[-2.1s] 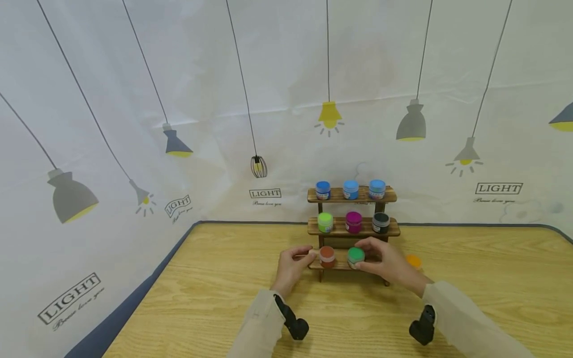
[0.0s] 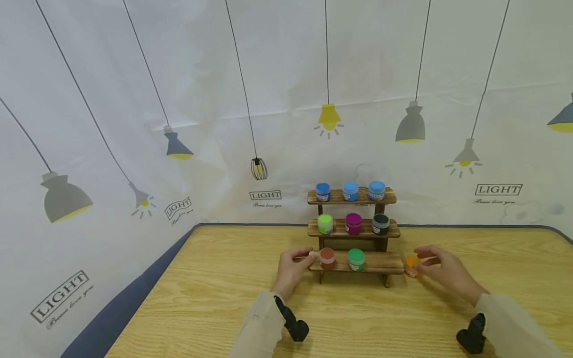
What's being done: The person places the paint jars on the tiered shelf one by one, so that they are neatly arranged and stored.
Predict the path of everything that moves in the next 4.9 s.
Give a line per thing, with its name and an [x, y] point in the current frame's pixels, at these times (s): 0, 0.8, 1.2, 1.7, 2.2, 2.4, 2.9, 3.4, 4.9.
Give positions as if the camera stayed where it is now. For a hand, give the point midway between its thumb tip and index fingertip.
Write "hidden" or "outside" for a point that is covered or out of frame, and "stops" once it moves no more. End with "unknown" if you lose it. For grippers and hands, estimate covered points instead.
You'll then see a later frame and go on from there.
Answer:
orange paint jar: [413, 265] [413, 264] [414, 265] [418, 264] [419, 261] [418, 261] [413, 259] [401, 257] [385, 259]
right hand: [407, 254] [404, 259] [404, 260] [406, 257] [409, 254] [407, 253] [402, 250] [392, 249] [378, 253]

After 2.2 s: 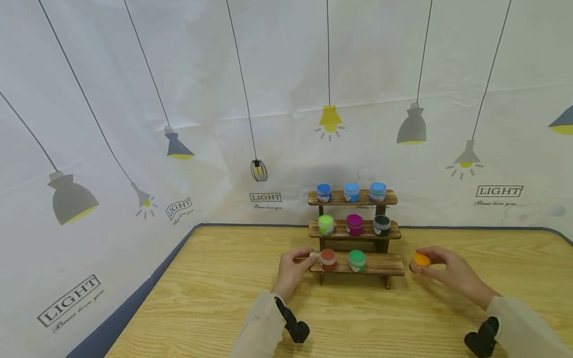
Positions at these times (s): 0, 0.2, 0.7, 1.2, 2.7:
orange paint jar: [420, 263] [418, 262] [414, 260] [402, 259] [385, 261]
right hand: [409, 255] [408, 254] [403, 252] [393, 251] [378, 254]

